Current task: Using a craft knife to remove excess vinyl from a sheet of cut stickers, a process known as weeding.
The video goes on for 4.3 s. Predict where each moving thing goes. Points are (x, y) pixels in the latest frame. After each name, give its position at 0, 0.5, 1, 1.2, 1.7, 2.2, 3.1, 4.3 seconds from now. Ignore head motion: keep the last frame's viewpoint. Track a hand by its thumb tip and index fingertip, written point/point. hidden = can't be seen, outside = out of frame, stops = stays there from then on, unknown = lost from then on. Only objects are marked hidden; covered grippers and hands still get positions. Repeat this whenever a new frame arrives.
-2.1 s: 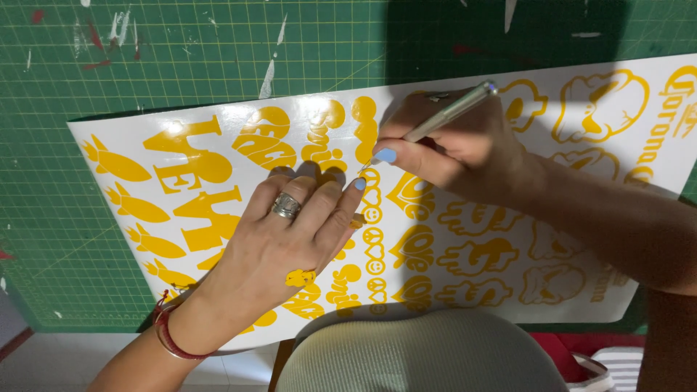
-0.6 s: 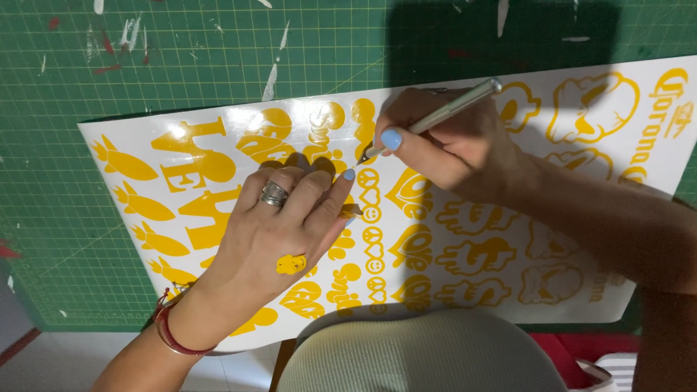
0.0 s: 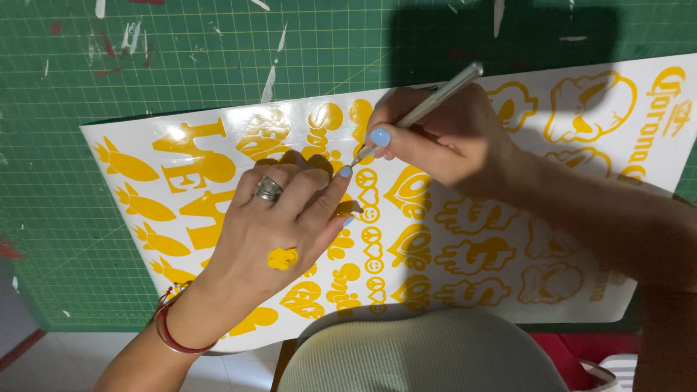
silver craft knife: (419, 112) (434, 99) (500, 68) (500, 86) (483, 150) (470, 168) (465, 167) (473, 158)
left hand: (348, 208)/(345, 174) (327, 194)/(334, 170) (337, 175)/(349, 179) (342, 177)/(345, 172) (348, 182)/(353, 161) (347, 188)/(350, 158) (352, 179)/(358, 153) (346, 145)/(345, 152)
right hand: (378, 131)/(378, 142) (389, 123)/(383, 136) (443, 82)/(412, 73) (462, 79)/(432, 64) (436, 138)/(438, 160) (430, 159)/(424, 164) (430, 163)/(418, 159) (436, 143)/(424, 160)

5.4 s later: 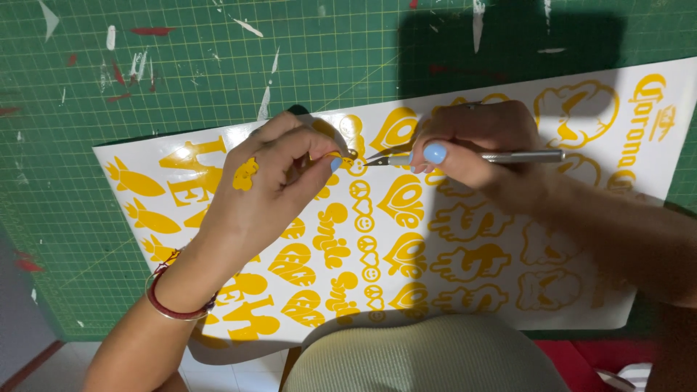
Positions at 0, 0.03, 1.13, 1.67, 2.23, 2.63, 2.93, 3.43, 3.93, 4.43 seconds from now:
silver craft knife: (466, 159) (467, 158) (432, 182) (421, 171) (425, 167) (419, 151) (405, 176) (354, 145) (356, 139) (379, 149)
round yellow smiley vinyl scrap: (341, 156) (341, 155) (373, 199) (370, 193) hidden hidden hidden hidden hidden hidden
left hand: (328, 159)/(333, 161) (328, 160)/(333, 160) (355, 198)/(361, 192) (352, 195)/(357, 187) (329, 213)/(337, 202) (323, 235)/(331, 214) (318, 232)/(335, 233) (329, 248)/(334, 223) (331, 246)/(334, 215) (291, 218)/(319, 210)
right hand: (428, 146)/(421, 168) (428, 145)/(423, 168) (399, 193)/(386, 184) (387, 180)/(386, 181) (387, 174)/(385, 172) (374, 163)/(390, 147) (376, 204)/(394, 189) (356, 152)/(391, 162) (344, 170)/(380, 156) (354, 178)/(381, 171)

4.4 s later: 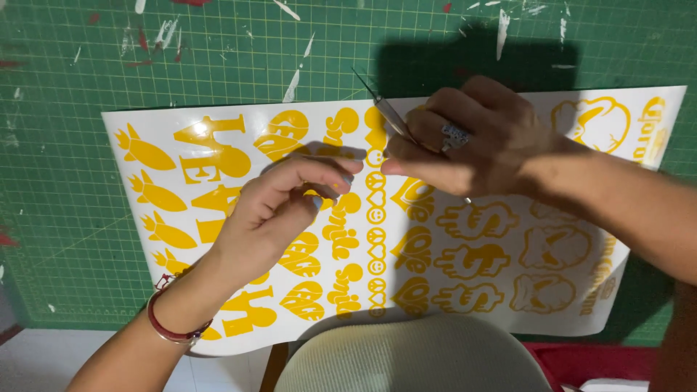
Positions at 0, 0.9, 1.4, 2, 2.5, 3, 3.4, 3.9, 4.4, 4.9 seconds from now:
silver craft knife: (408, 135) (458, 119) (451, 146) (453, 171) (447, 209) (462, 191) (361, 268) (488, 143) (449, 138) (436, 141)
round yellow smiley vinyl scrap: hidden hidden (401, 197) (393, 171) (305, 96) (336, 95) (376, 92) (376, 130) (376, 166) (382, 174)
left hand: (312, 198)/(344, 190) (344, 280)/(389, 235) (297, 313)/(361, 222) (310, 289)/(373, 181) (366, 217)/(312, 126) (394, 218)/(363, 130) (382, 187)/(393, 119) (363, 255)/(386, 210) (366, 253)/(389, 214) (359, 240)/(387, 205)
right hand: (381, 161)/(407, 157) (404, 175)/(434, 128) (404, 187)/(437, 156) (419, 179)/(414, 179) (400, 222)/(407, 207) (432, 172)/(431, 187) (373, 271)/(369, 269) (442, 153)/(440, 147) (399, 161)/(419, 158) (395, 165)/(416, 162)

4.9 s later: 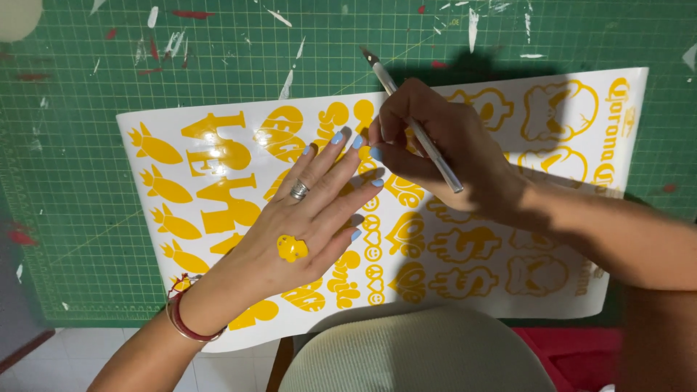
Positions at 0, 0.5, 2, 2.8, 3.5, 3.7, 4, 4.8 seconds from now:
silver craft knife: (412, 120) (408, 123) (395, 184) (446, 115) (435, 95) stops
left hand: (351, 223)/(375, 187) (344, 214)/(372, 184) (357, 204)/(361, 192) (330, 238)/(352, 191) (348, 250)/(365, 197) (347, 251)/(364, 198) (348, 250)/(365, 198) (351, 248)/(367, 192)
right hand: (377, 145)/(396, 140) (376, 150)/(396, 145) (363, 204)/(358, 190) (415, 131)/(411, 114) (426, 95)/(416, 109) stops

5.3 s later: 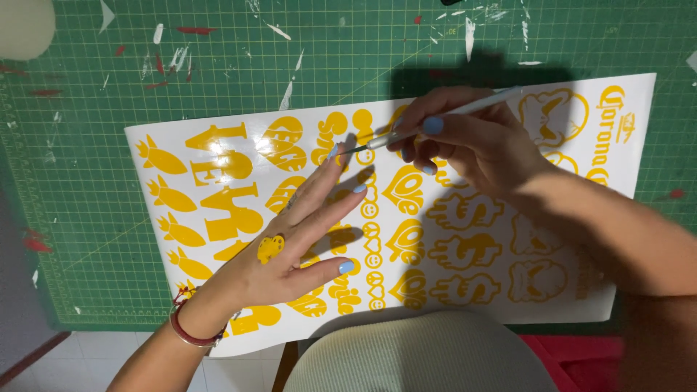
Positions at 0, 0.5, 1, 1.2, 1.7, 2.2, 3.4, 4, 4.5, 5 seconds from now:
silver craft knife: (432, 121) (431, 132) (432, 131) (433, 132) (430, 135) (430, 136) (430, 127) (436, 123) (438, 112) (445, 116)
left hand: (346, 258)/(358, 197) (343, 266)/(354, 198) (346, 265)/(355, 197) (347, 262)/(356, 195) (341, 254)/(344, 178) (338, 245)/(341, 175) (340, 240)/(346, 173) (314, 229)/(324, 155) (315, 232)/(324, 158) (342, 226)/(355, 190)
right hand: (426, 128)/(407, 128) (430, 148)/(404, 142) (433, 148)/(405, 144) (431, 148)/(406, 142) (426, 150)/(400, 144) (424, 150)/(399, 148) (426, 140)/(400, 140) (434, 134)/(409, 133) (431, 113)/(407, 121) (438, 113)/(399, 117)

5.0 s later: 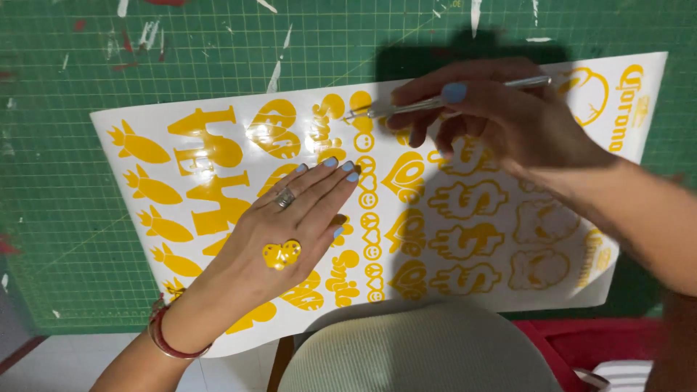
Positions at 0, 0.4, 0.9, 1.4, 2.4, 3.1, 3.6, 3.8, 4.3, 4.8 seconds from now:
silver craft knife: (452, 98) (444, 141) (438, 161) (437, 161) (439, 156) (435, 162) (429, 170) (431, 168) (431, 168) (550, 178)
left hand: (339, 219)/(353, 181) (334, 214)/(353, 190) (329, 203)/(351, 181) (337, 203)/(353, 174) (339, 204)/(353, 170) (340, 209)/(353, 171) (341, 205)/(352, 173) (341, 204)/(353, 172) (343, 195)/(351, 159) (346, 198)/(351, 164)
right hand: (445, 95)/(400, 100) (454, 139)/(420, 132) (448, 167)/(418, 160) (453, 165)/(419, 158) (458, 162)/(420, 157) (462, 172)/(443, 155) (445, 184)/(424, 166) (448, 179)/(426, 163) (457, 178)/(434, 172) (558, 191)/(595, 170)

